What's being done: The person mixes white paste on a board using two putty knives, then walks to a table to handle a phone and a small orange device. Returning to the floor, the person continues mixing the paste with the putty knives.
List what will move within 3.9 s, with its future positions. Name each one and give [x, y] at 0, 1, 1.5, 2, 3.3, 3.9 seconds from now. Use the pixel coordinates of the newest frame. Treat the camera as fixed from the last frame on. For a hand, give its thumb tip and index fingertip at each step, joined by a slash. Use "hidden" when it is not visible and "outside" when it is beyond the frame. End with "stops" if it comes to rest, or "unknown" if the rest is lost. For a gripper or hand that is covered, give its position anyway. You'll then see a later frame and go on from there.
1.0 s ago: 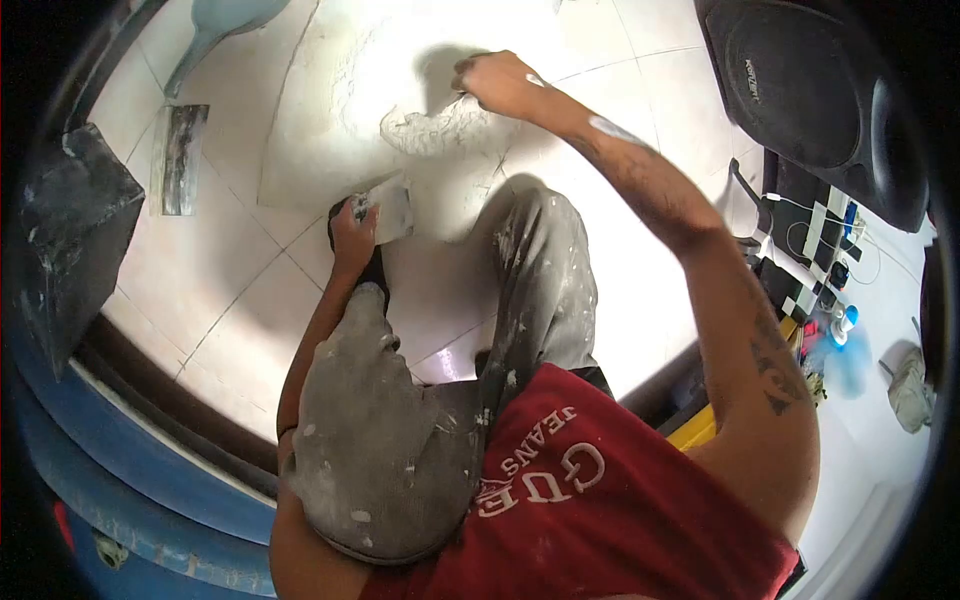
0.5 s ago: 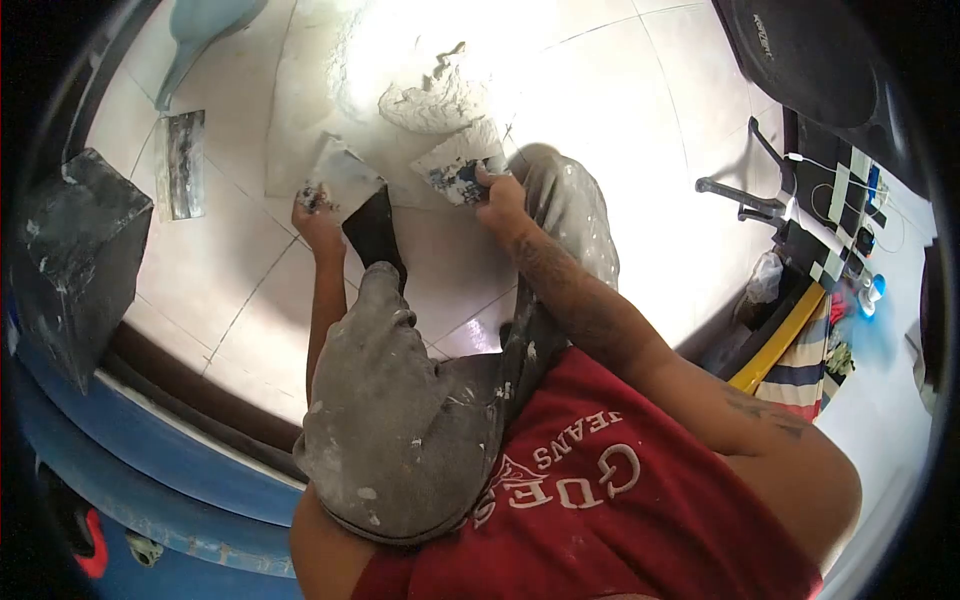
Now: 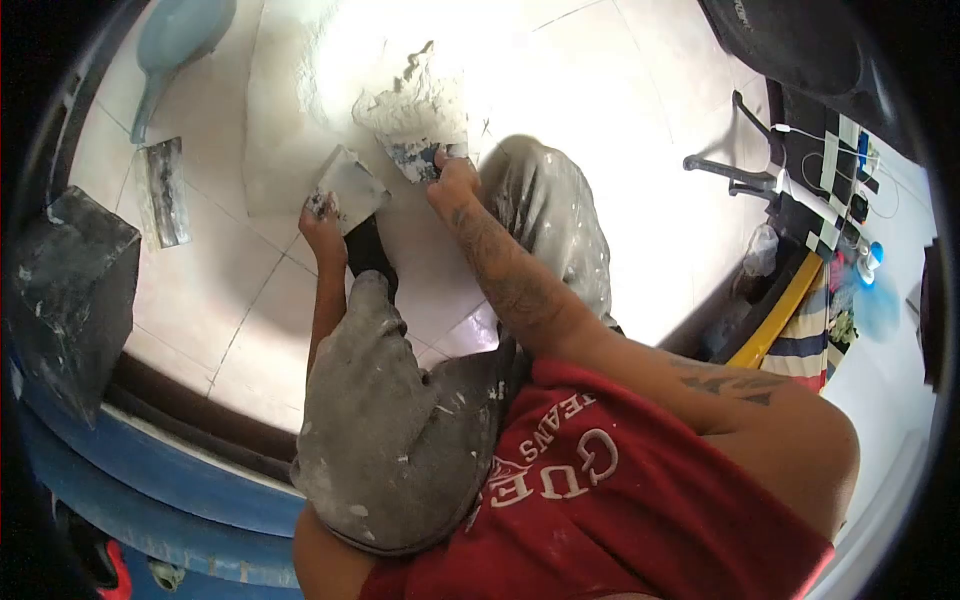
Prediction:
paste-covered putty knife with dark blue handle: [422, 153] [433, 7] [439, 57] [425, 68] [434, 48] [423, 51]
right hand: [442, 152]/[446, 153] [464, 8]/outside [447, 83]/[434, 76] [437, 63]/[439, 61] [454, 48]/[445, 45] [444, 52]/[441, 49]

